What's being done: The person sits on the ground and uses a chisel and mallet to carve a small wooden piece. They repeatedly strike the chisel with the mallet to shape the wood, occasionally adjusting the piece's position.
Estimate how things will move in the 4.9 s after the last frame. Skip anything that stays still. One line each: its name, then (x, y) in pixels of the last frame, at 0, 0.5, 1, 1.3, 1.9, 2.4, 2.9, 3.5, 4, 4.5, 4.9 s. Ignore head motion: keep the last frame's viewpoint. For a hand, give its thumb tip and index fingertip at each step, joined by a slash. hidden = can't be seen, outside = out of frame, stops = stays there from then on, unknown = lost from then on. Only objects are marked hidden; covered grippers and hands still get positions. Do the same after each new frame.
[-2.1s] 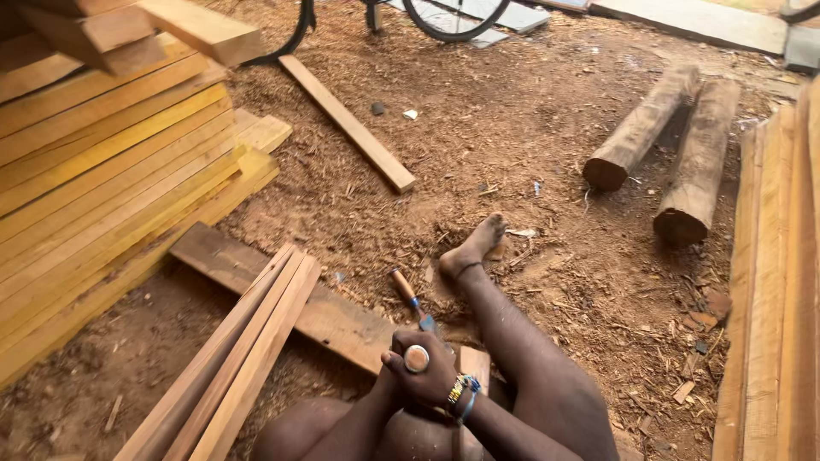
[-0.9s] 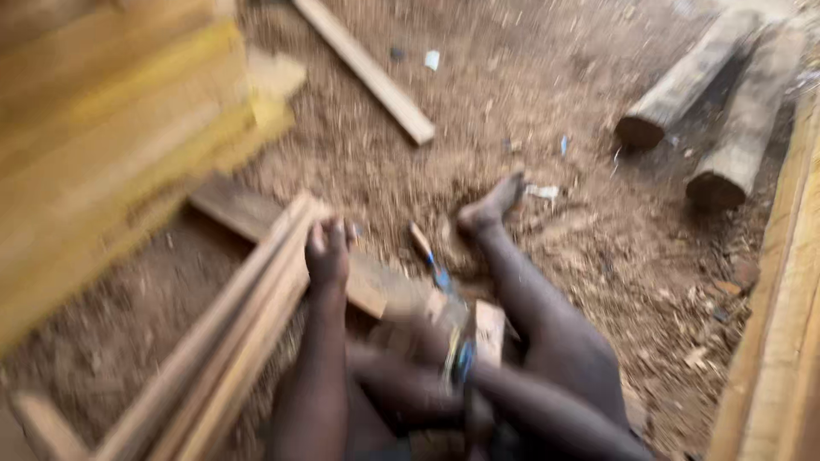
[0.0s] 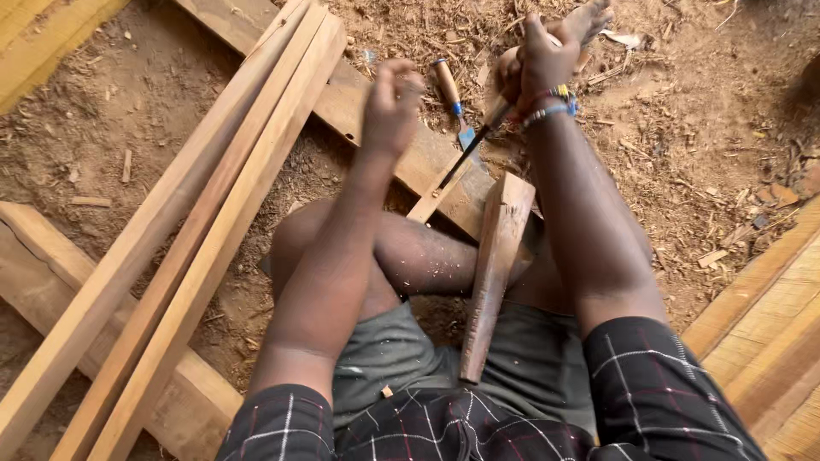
long chisel with metal-ringed wooden handle: (493, 118) (507, 111) (455, 96) (437, 94) (462, 142) (469, 150) (447, 141) (436, 143) (462, 166) (449, 159) (475, 153)
tapered wooden mallet: (495, 271) (495, 271) (495, 271) (484, 276) (490, 275) (499, 265) (502, 263) (575, 245) (534, 245) (531, 244) (626, 225)
left hand: (418, 74)/(413, 62) (489, 161)/(491, 129) (479, 114)/(459, 116) (466, 101)/(455, 93) (496, 149)/(480, 149) (499, 124)/(494, 127) (479, 130)/(461, 148) (476, 131)/(467, 138) (492, 153)/(477, 166) (479, 149)/(466, 159) (499, 148)/(493, 156)
right hand: (529, 10)/(537, 26) (506, 50)/(520, 57) (505, 41)/(521, 12) (489, 205)/(500, 187) (478, 302)/(513, 246) (478, 285)/(521, 244) (485, 292)/(524, 241) (510, 289)/(511, 279) (505, 281)/(504, 276) (506, 277)/(502, 272) (546, 287)/(562, 269)

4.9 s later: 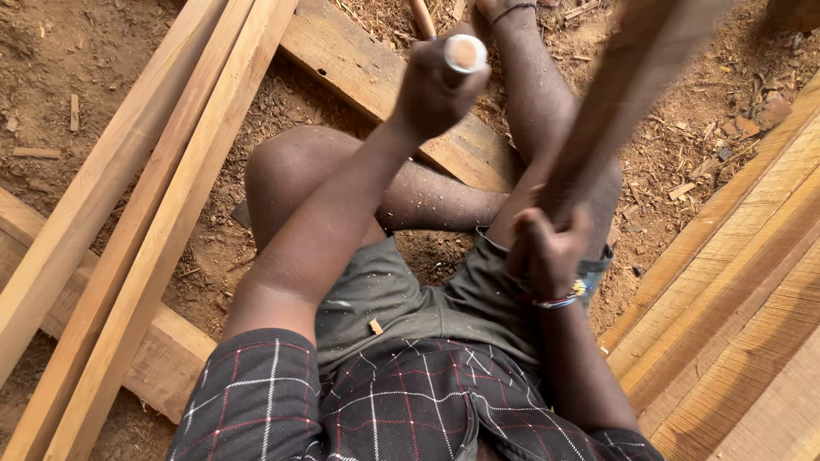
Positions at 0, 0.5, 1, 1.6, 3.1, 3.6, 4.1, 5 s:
long chisel with metal-ringed wooden handle: (456, 68) (425, 47) (439, 43) (422, 41) (430, 53) (426, 62) (435, 63) (428, 67)
tapered wooden mallet: (612, 109) (696, 169) (733, 152) (584, 42) (761, 49) (534, 33) (599, 32) (768, 29)
left hand: (481, 62)/(474, 70) (454, 41)/(454, 47) (474, 41)/(466, 44) (450, 31)/(448, 32) (462, 53)/(451, 62) (458, 60)/(449, 60) (461, 66)/(452, 79) (459, 68)/(450, 74)
right hand: (530, 206)/(544, 189) (626, 182)/(630, 166) (673, 137)/(699, 131) (623, 64)/(659, 68) (709, 39)/(733, 38) (620, 66)/(629, 66) unknown

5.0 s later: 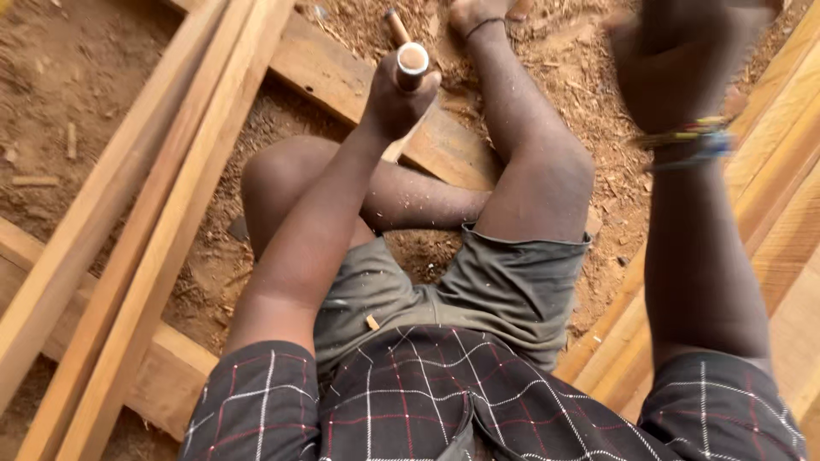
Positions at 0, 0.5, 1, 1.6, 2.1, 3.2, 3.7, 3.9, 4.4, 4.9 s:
tapered wooden mallet: (685, 19) (491, 45) hidden hidden (737, 23) (458, 57) (516, 36) (551, 24) (453, 49) outside
right hand: (633, 39)/(661, 16) (557, 84)/(576, 63) outside outside (677, 26)/(699, 13) (584, 59)/(590, 60) unknown

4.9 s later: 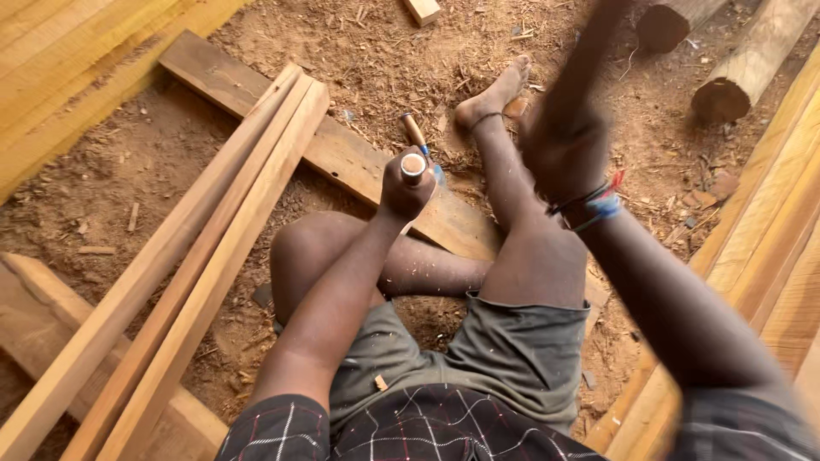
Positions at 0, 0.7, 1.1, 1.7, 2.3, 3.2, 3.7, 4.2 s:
long chisel with metal-ringed wooden handle: (411, 174) (412, 174) (405, 167) (448, 186) (437, 190) (433, 164) (476, 162) hidden
tapered wooden mallet: (579, 70) (461, 145) (509, 149) (534, 175) (533, 175) (524, 157) (535, 164) (545, 162)
left hand: (430, 169)/(427, 168) (430, 173)/(425, 165) (424, 161)/(419, 163) (457, 172)/(453, 165) (447, 177)/(442, 179) (448, 162)/(449, 168) (492, 136)/(488, 133) unknown
right hand: (532, 102)/(551, 123) (525, 208)/(530, 184) (495, 232)/(506, 225) (511, 230)/(515, 225) (518, 229)/(523, 230) (515, 223)/(519, 225) (531, 231)/(532, 229) (535, 214)/(533, 213)

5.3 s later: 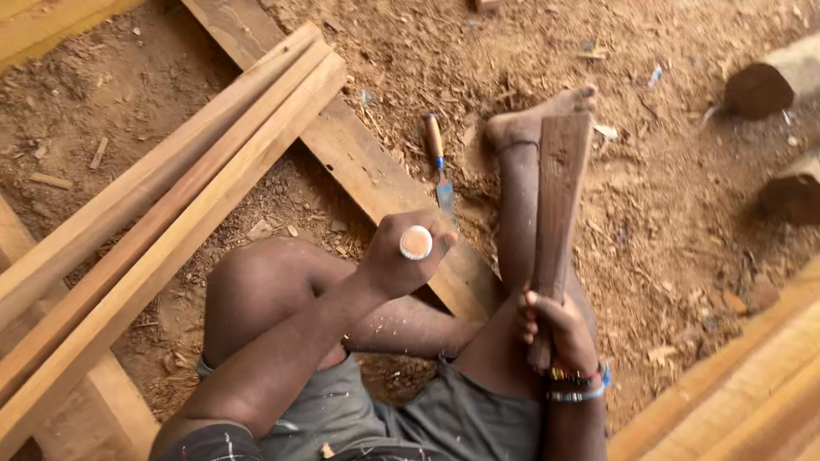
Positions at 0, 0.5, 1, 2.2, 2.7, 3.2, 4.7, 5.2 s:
long chisel with metal-ringed wooden handle: (414, 246) (438, 216) (457, 226) (381, 191) (381, 189) (441, 224) (444, 205) (436, 224)
tapered wooden mallet: (556, 230) (564, 222) (535, 234) (527, 226) (650, 304) (500, 214) (489, 241) (489, 245)
left hand: (454, 235)/(433, 242) (465, 235)/(452, 227) (436, 216)/(435, 211) (404, 165)/(395, 175) (390, 146)/(383, 170) (450, 222)/(444, 230) (470, 199)/(461, 208) (464, 228)/(456, 228)
right hand: (533, 297)/(528, 291) (542, 288)/(536, 283) (512, 292)/(511, 299) (495, 299)/(502, 300) (559, 286)/(566, 302) (603, 259)/(615, 266) (477, 273)/(473, 284) (475, 272)/(471, 283)

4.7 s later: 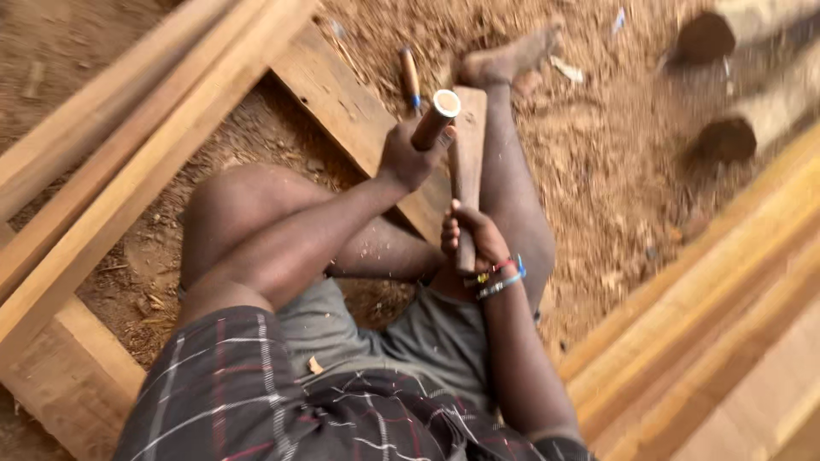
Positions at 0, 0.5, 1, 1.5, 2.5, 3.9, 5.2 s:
long chisel with metal-ringed wooden handle: (425, 136) (419, 155) (456, 97) (418, 124) (482, 88) (353, 96) (353, 96)
tapered wooden mallet: (468, 173) (468, 176) (470, 179) (464, 185) (473, 182) (475, 182) (473, 189)
wide blue-bladed chisel: (413, 90) (413, 90) (413, 90) (413, 90) (413, 90) (417, 98) (220, 29)
left hand: (453, 126)/(442, 138) (447, 154)/(439, 156) (472, 105)/(460, 100) (454, 106)/(435, 129) (488, 115)/(494, 96) (418, 94)/(417, 81) outside

